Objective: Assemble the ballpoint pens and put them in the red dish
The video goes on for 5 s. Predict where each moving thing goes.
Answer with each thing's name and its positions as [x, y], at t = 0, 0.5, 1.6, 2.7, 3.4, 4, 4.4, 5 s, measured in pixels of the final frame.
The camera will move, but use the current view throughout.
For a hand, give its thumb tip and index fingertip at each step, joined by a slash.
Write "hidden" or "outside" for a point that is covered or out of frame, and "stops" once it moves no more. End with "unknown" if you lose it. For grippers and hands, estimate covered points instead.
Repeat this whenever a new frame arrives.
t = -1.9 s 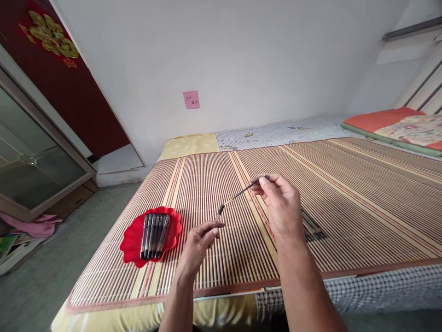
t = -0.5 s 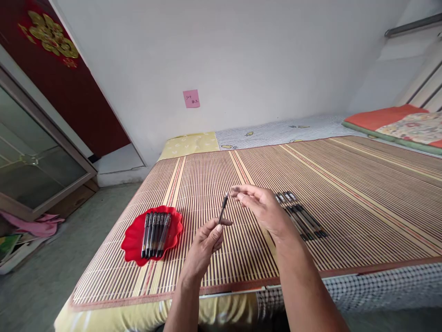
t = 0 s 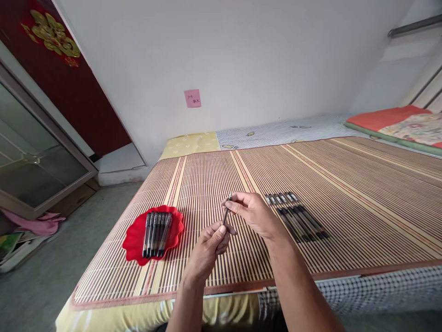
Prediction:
clear and black pen cap: [269, 199] [269, 199] [269, 199] [269, 199] [269, 199] [268, 198] [259, 200] [252, 206]
left hand: [227, 225]/[234, 235] [227, 224]/[234, 236] [229, 225]/[236, 236] [222, 223]/[224, 224] [232, 227]/[236, 236] [226, 223]/[229, 228] [226, 223]/[228, 228] [227, 226]/[224, 226]
right hand: [224, 203]/[221, 204] [235, 191]/[228, 191] [237, 192]/[233, 198] [229, 194]/[233, 200] [229, 196]/[233, 203] [264, 206]/[262, 205] [268, 206]/[262, 207] [251, 209]/[247, 209]

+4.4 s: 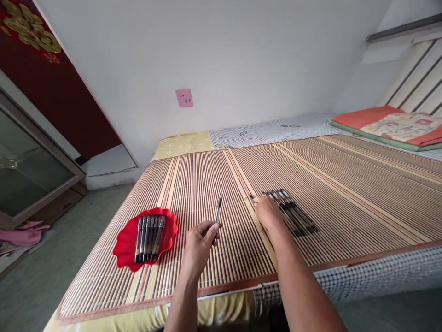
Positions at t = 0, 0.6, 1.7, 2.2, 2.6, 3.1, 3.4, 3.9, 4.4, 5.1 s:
clear pen barrel with black grip: [217, 218] [217, 220] [225, 221] [229, 225] [223, 225] [222, 222] [171, 218] [159, 241] [159, 239] [161, 235]
clear and black pen cap: [253, 198] [246, 205] [235, 196] [234, 204] [227, 199] [223, 200] [173, 201] [161, 226] stops
left hand: [221, 223]/[223, 228] [222, 226]/[219, 226] [224, 228]/[230, 232] [232, 229]/[232, 235] [223, 224]/[232, 230] [226, 232]/[221, 233] [173, 231]/[172, 233] [151, 245]/[151, 250] [154, 243]/[153, 247] [157, 242]/[154, 245]
right hand: [261, 204]/[256, 205] [245, 208]/[242, 208] [234, 192]/[235, 195] [231, 197]/[235, 201] [231, 199]/[226, 199] [222, 207]/[222, 204] [220, 204]/[218, 201] [220, 205]/[218, 205] stops

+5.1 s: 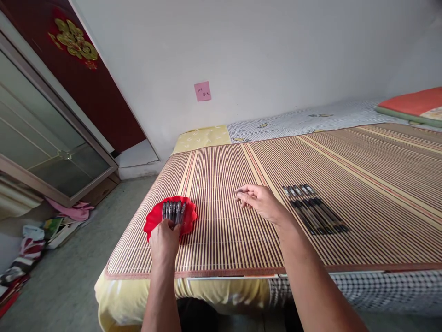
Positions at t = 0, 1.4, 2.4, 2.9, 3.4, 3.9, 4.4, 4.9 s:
clear pen barrel with black grip: [303, 219] [303, 219] [303, 219] [303, 219] [298, 215] [262, 206] [240, 216] [226, 211]
left hand: [178, 225]/[175, 227] [219, 211]/[218, 216] [222, 209]/[220, 215] [223, 210]/[222, 216] [224, 211]/[223, 217] [239, 217]/[238, 226] [239, 225]/[234, 224] [225, 225]/[223, 227]

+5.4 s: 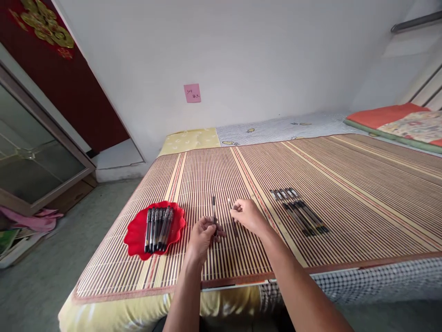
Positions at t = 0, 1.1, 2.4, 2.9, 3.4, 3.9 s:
clear pen barrel with black grip: [214, 215] [231, 217] [237, 216] [236, 214] [246, 217] [248, 217]
thin pen refill: [233, 213] [245, 190] [244, 191] hidden hidden hidden
left hand: [219, 223]/[214, 221] [225, 226]/[222, 224] [228, 227]/[225, 224] [228, 228]/[225, 224] [233, 232]/[228, 228] [234, 232]/[229, 228]
right hand: [233, 212]/[237, 216] [251, 184]/[251, 185] [243, 191]/[244, 194] [239, 194]/[231, 191] [234, 199]/[236, 202] [235, 198]/[237, 201]

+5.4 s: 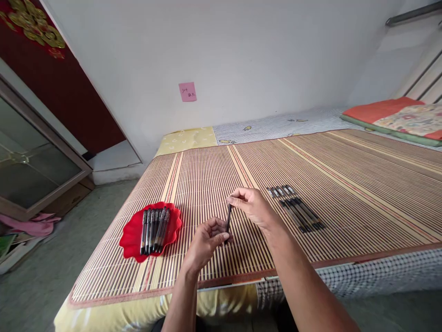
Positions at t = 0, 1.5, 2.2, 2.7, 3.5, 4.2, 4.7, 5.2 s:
clear pen barrel with black grip: [228, 222] [221, 213] [226, 217] [226, 216] [189, 227] [163, 234] stops
clear and black pen cap: [271, 192] [244, 194] [238, 186] [233, 194] [196, 207] [165, 218] stops
left hand: [232, 233]/[225, 229] [224, 226]/[219, 224] [228, 231]/[224, 227] [227, 230]/[224, 226] unknown
right hand: [224, 199]/[228, 203] [241, 200]/[239, 199] [237, 190]/[234, 182] [231, 198]/[228, 192] [232, 197]/[230, 193] [225, 206]/[223, 204] stops

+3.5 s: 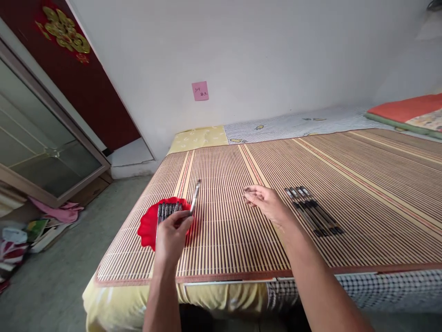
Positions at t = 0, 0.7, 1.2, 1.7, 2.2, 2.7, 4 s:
clear pen barrel with black grip: [203, 220] [177, 226] [178, 226] [178, 226] [181, 221] stops
clear and black pen cap: [210, 202] [180, 211] [181, 210] [182, 210] hidden hidden hidden
right hand: [244, 195]/[242, 191] [237, 203]/[235, 201] [236, 204]/[234, 202] [237, 203]/[235, 202] [233, 210]/[231, 211] unknown

